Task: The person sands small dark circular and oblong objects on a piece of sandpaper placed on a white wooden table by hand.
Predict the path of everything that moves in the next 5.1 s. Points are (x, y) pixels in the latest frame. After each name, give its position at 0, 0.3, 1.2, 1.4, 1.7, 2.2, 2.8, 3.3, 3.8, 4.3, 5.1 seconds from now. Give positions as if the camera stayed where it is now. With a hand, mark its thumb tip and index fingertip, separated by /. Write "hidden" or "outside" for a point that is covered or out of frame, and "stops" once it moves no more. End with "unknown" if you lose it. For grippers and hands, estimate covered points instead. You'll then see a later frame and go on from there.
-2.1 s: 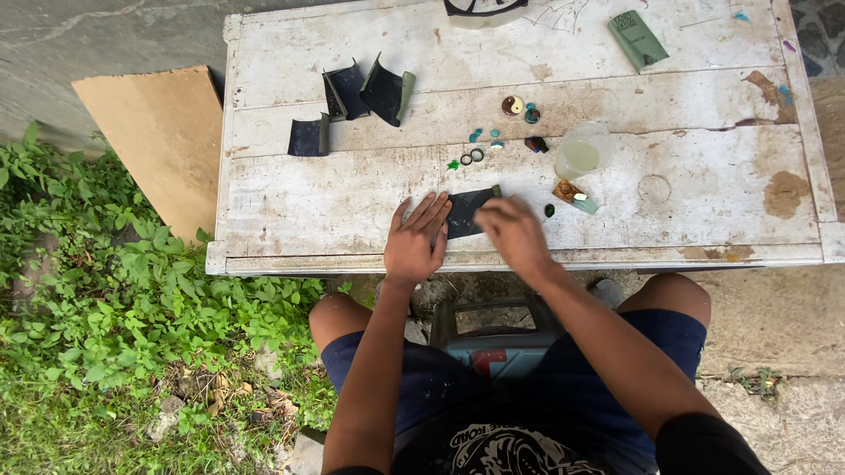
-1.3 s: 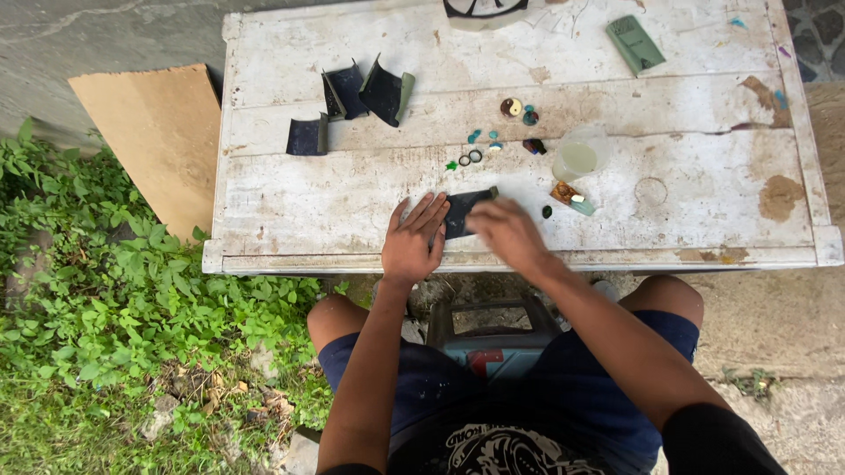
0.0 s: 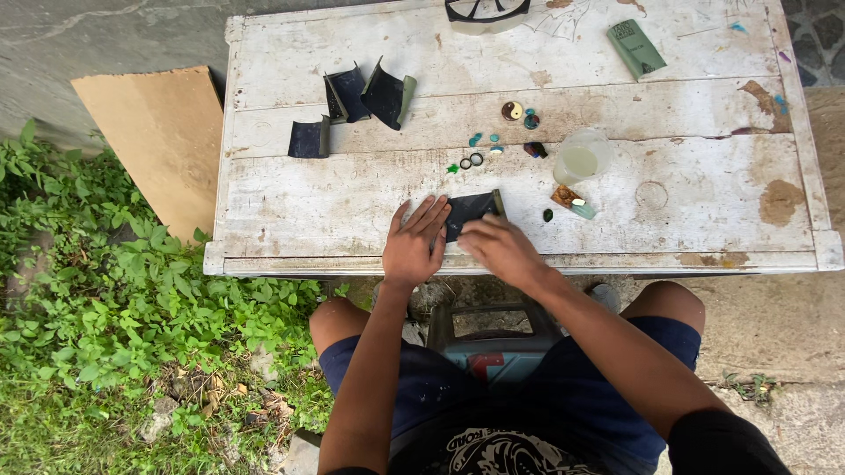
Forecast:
right hand: (463, 247)/(457, 243) (459, 247)/(456, 244) (478, 213)/(478, 206) (465, 239)/(461, 236) (466, 241)/(464, 236) (484, 204)/(485, 199) (474, 225)/(472, 213) (468, 228)/(464, 222) (476, 220)/(470, 210) (480, 222)/(475, 213) (489, 223)/(484, 214)

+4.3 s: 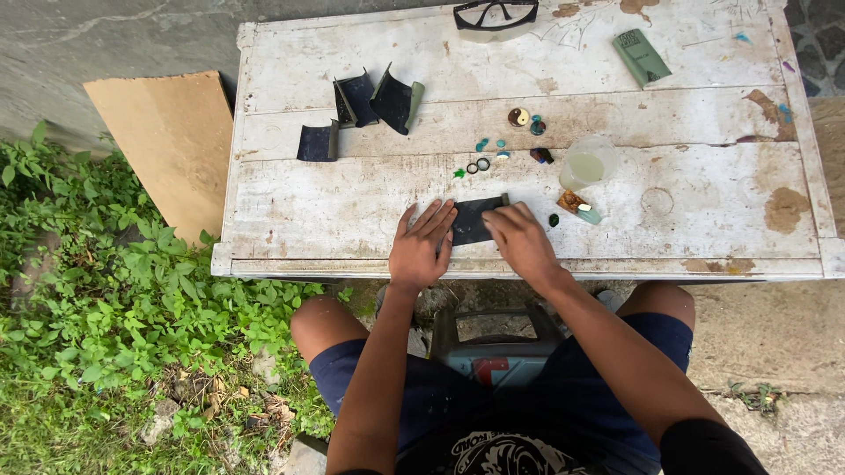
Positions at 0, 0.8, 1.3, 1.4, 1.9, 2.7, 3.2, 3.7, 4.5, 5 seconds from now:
right hand: (486, 226)/(481, 217) (496, 227)/(490, 218) (495, 230)/(492, 222) (491, 244)/(485, 237) (493, 243)/(485, 235) (489, 239)/(486, 231) (487, 243)/(484, 235) (486, 240)/(483, 233) (489, 237)/(486, 230) (494, 234)/(490, 227)

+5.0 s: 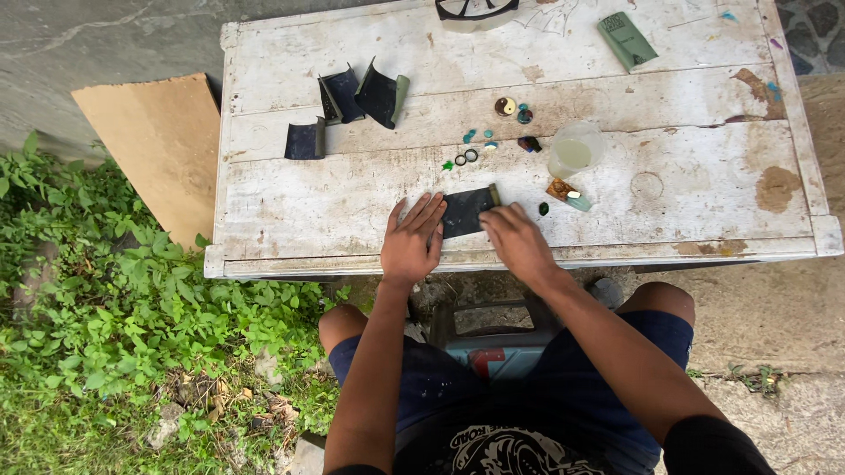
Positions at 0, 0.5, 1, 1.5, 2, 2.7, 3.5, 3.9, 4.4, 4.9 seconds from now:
small dark oblong piece: hidden hidden hidden hidden hidden hidden hidden (491, 205) (482, 212) (479, 217)
right hand: (484, 225)/(480, 218) (479, 222)/(479, 215) (480, 222)/(478, 215) (483, 224)/(482, 217) (484, 222)/(482, 214) (482, 222)/(482, 215) (482, 227)/(478, 221) (488, 207)/(488, 196) (480, 219)/(485, 206) (477, 219)/(468, 201)

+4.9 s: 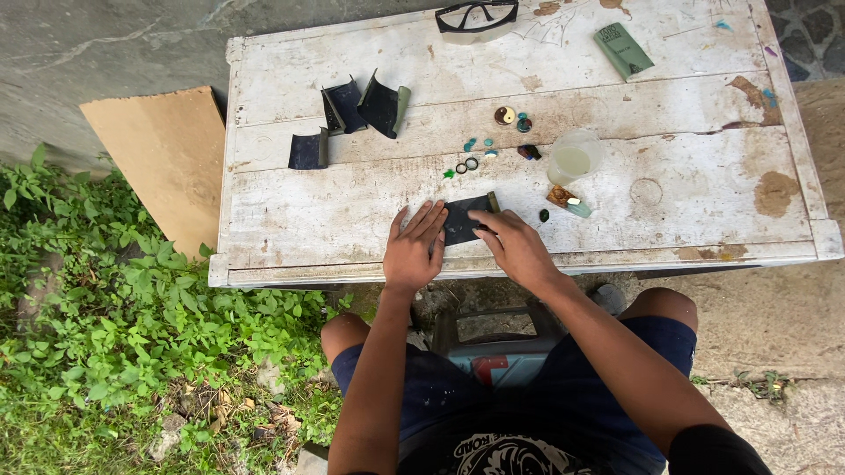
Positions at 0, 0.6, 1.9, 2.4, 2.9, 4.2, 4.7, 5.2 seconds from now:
right hand: (479, 226)/(470, 208) (478, 230)/(474, 222) (490, 228)/(489, 219) (487, 238)/(482, 232) (475, 242)/(471, 235) (485, 235)/(484, 227) (479, 244)/(476, 238) (480, 242)/(476, 237)

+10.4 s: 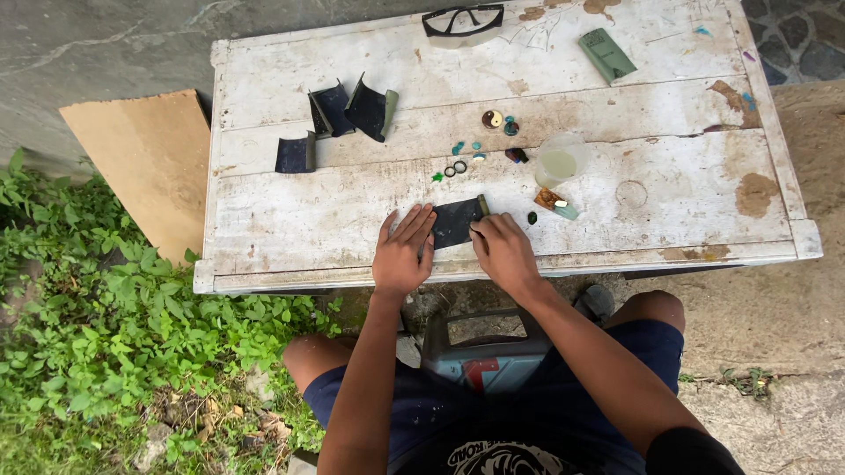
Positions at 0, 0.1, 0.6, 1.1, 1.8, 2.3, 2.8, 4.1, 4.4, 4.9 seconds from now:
right hand: (473, 232)/(473, 229) (464, 244)/(464, 240) (469, 244)/(469, 241) (470, 235)/(472, 230) (468, 229)/(470, 220) (477, 234)/(472, 227) (465, 240)/(460, 223) (458, 242)/(454, 233) (467, 231)/(465, 222) (466, 243)/(460, 231)

